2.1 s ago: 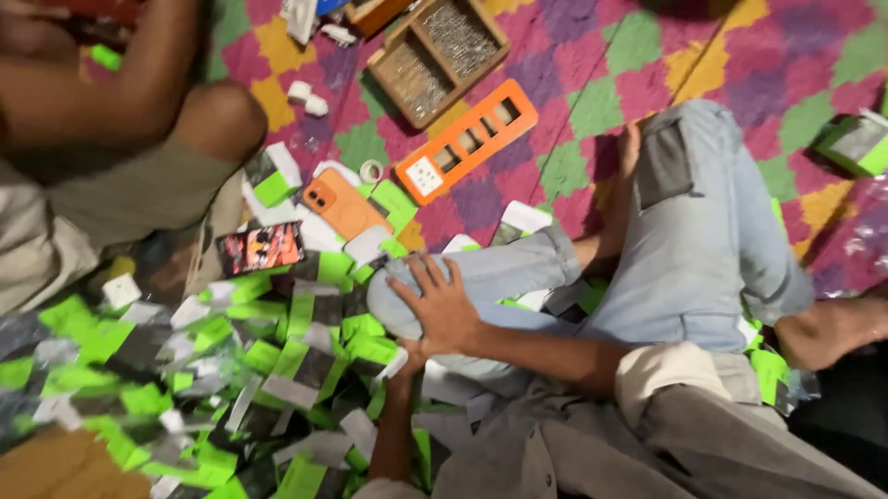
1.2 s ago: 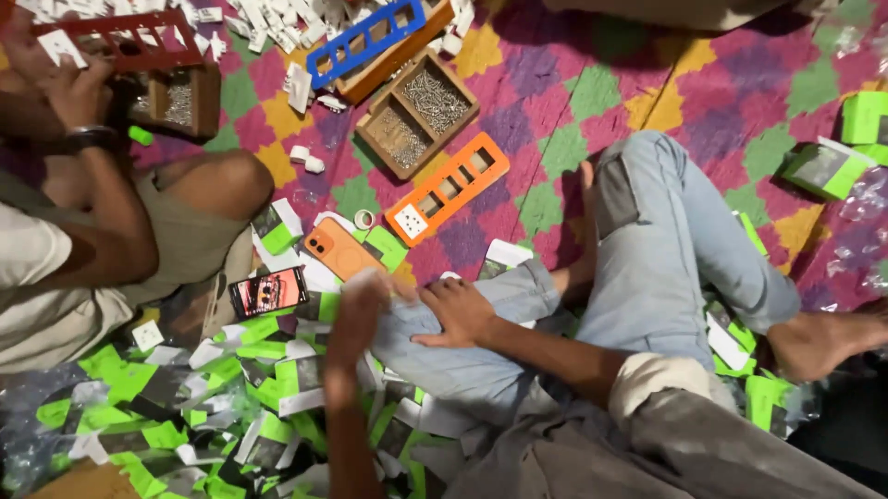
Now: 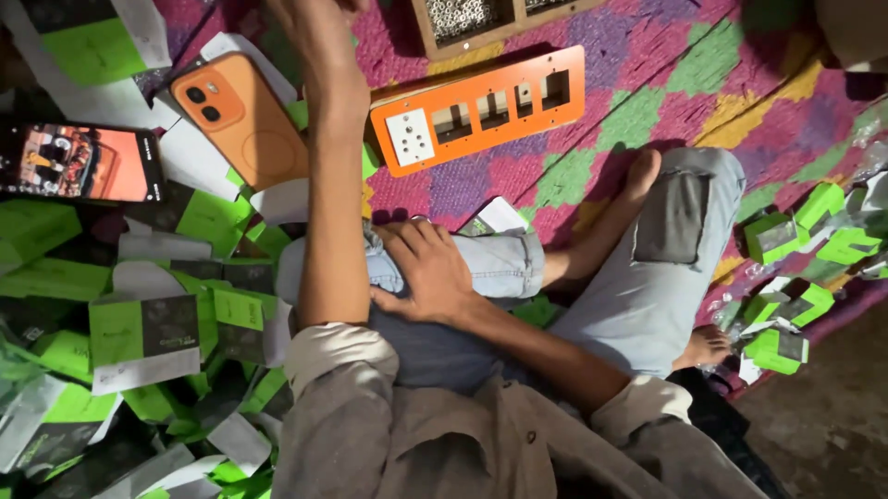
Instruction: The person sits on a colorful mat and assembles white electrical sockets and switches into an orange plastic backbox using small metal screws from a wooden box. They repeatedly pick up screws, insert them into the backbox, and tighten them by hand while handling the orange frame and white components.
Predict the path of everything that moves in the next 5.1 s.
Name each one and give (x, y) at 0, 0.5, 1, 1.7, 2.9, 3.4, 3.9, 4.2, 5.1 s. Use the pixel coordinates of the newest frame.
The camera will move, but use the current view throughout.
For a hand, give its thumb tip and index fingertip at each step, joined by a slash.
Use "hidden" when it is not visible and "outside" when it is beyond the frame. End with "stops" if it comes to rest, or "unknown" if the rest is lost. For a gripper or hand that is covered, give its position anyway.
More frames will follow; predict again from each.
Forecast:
orange faceplate with white socket: (477, 111) (477, 111) (482, 106) (605, 166) (555, 52) (547, 24) (563, 4) (577, 21) (579, 24)
small metal screw: hidden hidden hidden hidden hidden hidden (563, 69) (515, 77) (493, 63)
right hand: (373, 293)/(379, 228) (495, 138)/(486, 136) (445, 156)/(424, 79) (571, 251)/(716, 170) outside outside (579, 85)/(571, 61) (530, 76)/(534, 69) (500, 66)/(517, 52)

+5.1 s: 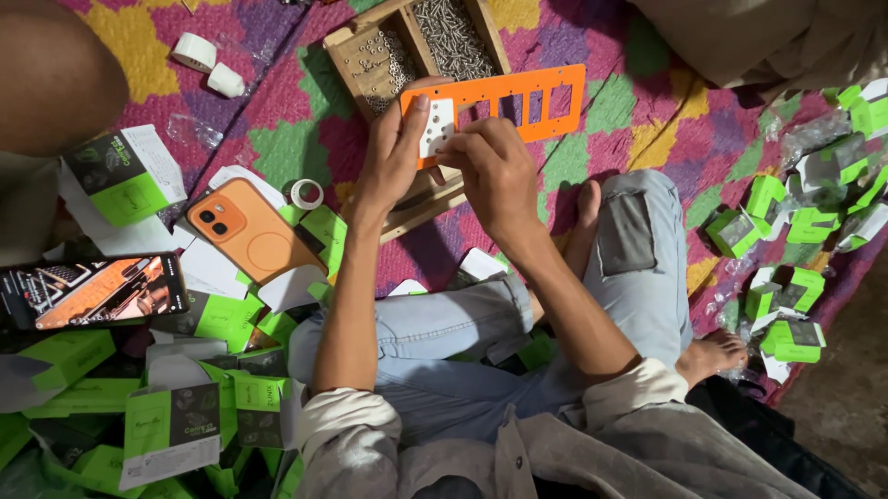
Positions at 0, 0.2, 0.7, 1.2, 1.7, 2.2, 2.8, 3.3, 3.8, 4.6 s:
orange faceplate with white socket: (494, 114) (493, 113) (484, 107) (486, 107) (495, 119) (485, 127) (437, 170) (315, 131) (288, 128) (330, 126)
two-compartment wooden screw box: (415, 55) (415, 55) (415, 55) (415, 55) (415, 55) (415, 55) (415, 55) (415, 55) (415, 55) (442, 76)
left hand: (420, 99)/(449, 87) (424, 100)/(449, 86) (424, 101)/(441, 86) (428, 105)/(438, 88) (438, 118)/(450, 102) (426, 133)/(452, 103) (386, 106)/(448, 85) (208, 118)/(283, 47) (163, 110)/(236, 34) (244, 69)/(313, 26)
right hand: (445, 154)/(453, 142) (441, 158)/(452, 145) (434, 159)/(446, 150) (431, 152)/(457, 140) (435, 153)/(477, 58) (514, 164)/(497, 127) (440, 161)/(428, 154) (421, 119)/(417, 104) (410, 152)/(407, 136) (407, 112)/(395, 84)

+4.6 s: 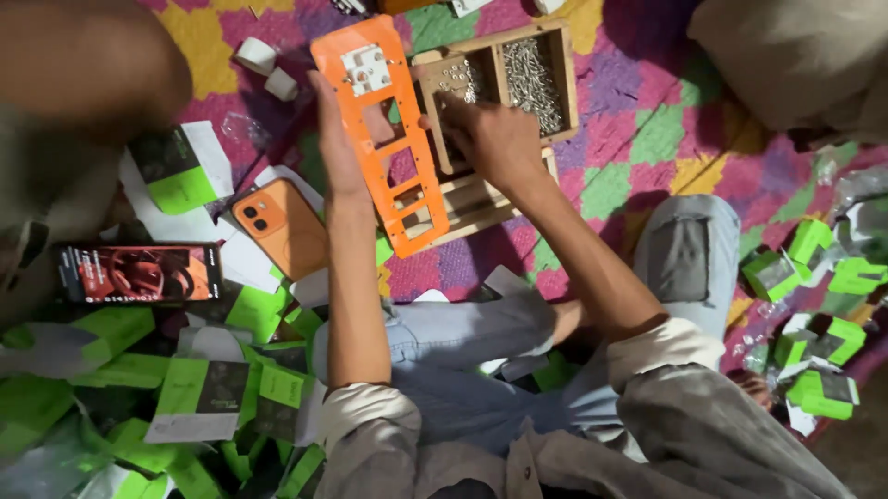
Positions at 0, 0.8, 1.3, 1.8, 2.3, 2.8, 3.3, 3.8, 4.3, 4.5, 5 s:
orange faceplate with white socket: (380, 136) (403, 143) (407, 144) (408, 145) (405, 144) (404, 144) (408, 148) stops
left hand: (307, 77)/(375, 37) (338, 79)/(403, 42) (347, 82)/(423, 68) (353, 80)/(422, 60) (343, 75)/(415, 55) (336, 75)/(409, 47) (347, 80)/(417, 58) (341, 74)/(409, 47) (341, 63)/(397, 63) (347, 72)/(407, 56) (339, 65)/(396, 48)
right hand: (454, 124)/(446, 95) (476, 107)/(476, 104) (443, 79)/(437, 64) (436, 80)/(431, 61) (427, 96)/(438, 73) (425, 108)/(429, 71) (426, 86)/(429, 63) (424, 78)/(429, 64) (419, 79)/(422, 68) (416, 73)/(422, 71) (417, 103)/(424, 69)

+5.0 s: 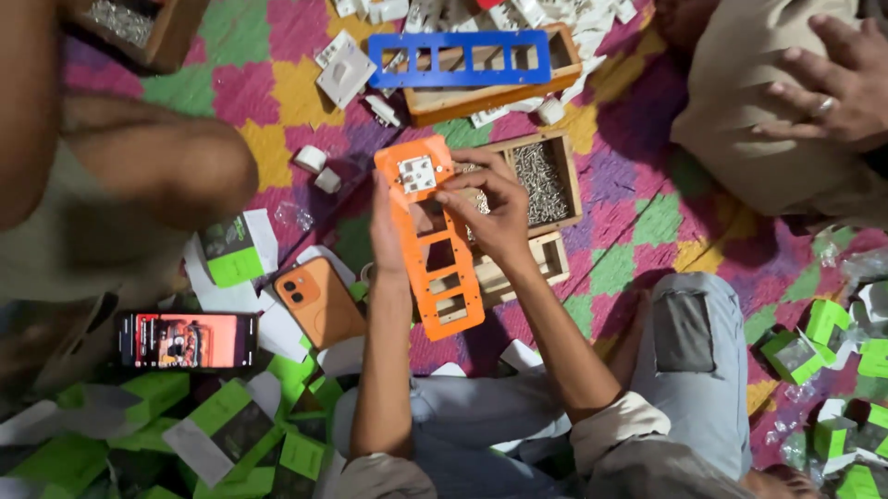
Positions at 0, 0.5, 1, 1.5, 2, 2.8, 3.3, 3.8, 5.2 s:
orange faceplate with white socket: (430, 237) (427, 237) (425, 236) (426, 235) (425, 236) (426, 235) (425, 233) (467, 214) (484, 197)
left hand: (373, 170)/(421, 156) (374, 186)/(419, 172) (369, 177)/(416, 163) (368, 172)/(417, 166) (369, 181)/(421, 165) (370, 179)/(418, 168) (363, 178)/(419, 155) (396, 187)/(376, 154) (421, 182)/(432, 186)
right hand: (437, 200)/(444, 173) (438, 201)/(449, 180) (436, 204)/(451, 180) (436, 204)/(452, 175) (435, 204)/(452, 173) (433, 205)/(448, 175) (428, 242)/(446, 191) (508, 267)/(497, 212) (524, 110)/(523, 98)

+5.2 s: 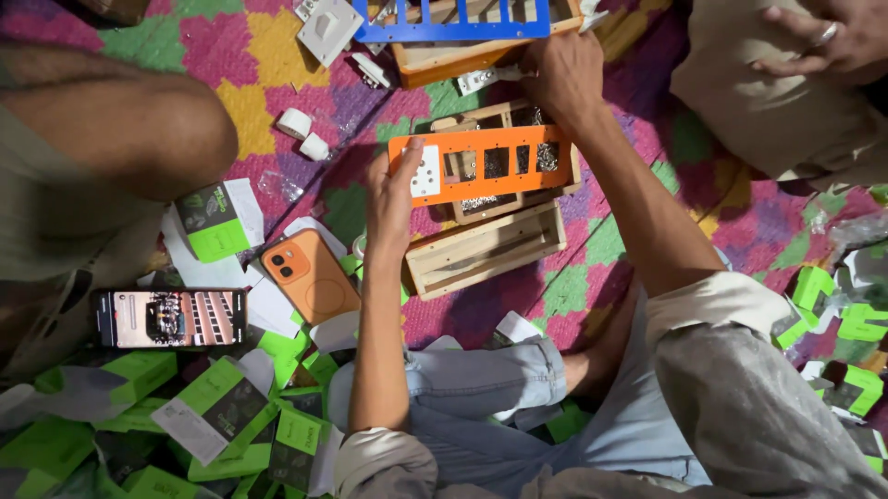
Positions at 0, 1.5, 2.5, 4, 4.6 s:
orange faceplate with white socket: (480, 164) (463, 129) (439, 118) stops
white switch: hidden (428, 156) (411, 146) (420, 142) hidden
left hand: (413, 147)/(424, 153) (419, 158)/(393, 137) (407, 148)/(382, 143) (424, 147)/(398, 131) (428, 146)/(400, 126)
right hand: (520, 71)/(519, 58) (489, 168)/(495, 168) (553, 165)/(551, 158) (423, 136)/(432, 123) (431, 136)/(421, 127)

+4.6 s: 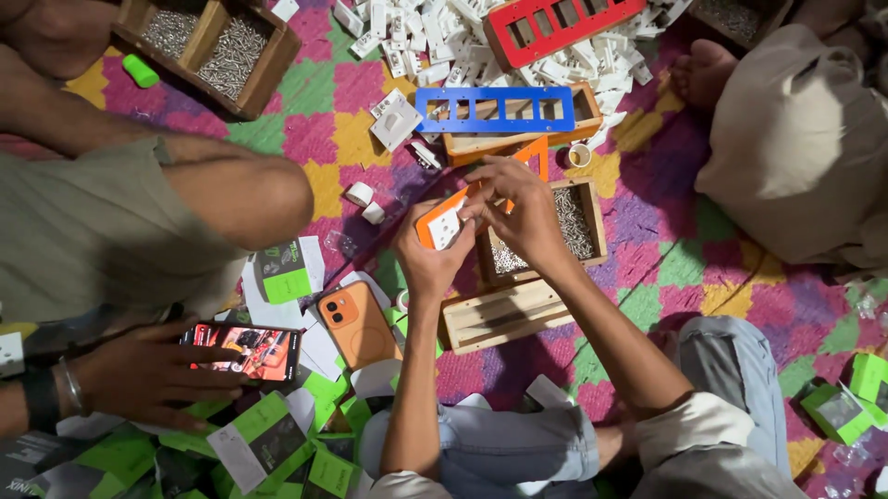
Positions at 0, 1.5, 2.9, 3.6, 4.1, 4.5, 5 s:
orange faceplate with white socket: (483, 193) (488, 202) (497, 210) (522, 214) (523, 216) (357, 171) (386, 172)
white switch: hidden (471, 216) (480, 223) (500, 220) (491, 230) (399, 210) (414, 210)
left hand: (471, 220)/(448, 203) (477, 229)/(449, 209) (487, 235)/(458, 213) (524, 255)/(491, 195) (518, 257)/(479, 211) (363, 235)/(404, 192) (366, 223)/(424, 189)
right hand: (474, 212)/(466, 204) (477, 222)/(475, 207) (485, 214)/(485, 204) (552, 168)/(567, 175) (555, 164)/(578, 145) (519, 247)/(518, 238) (517, 252)/(518, 246)

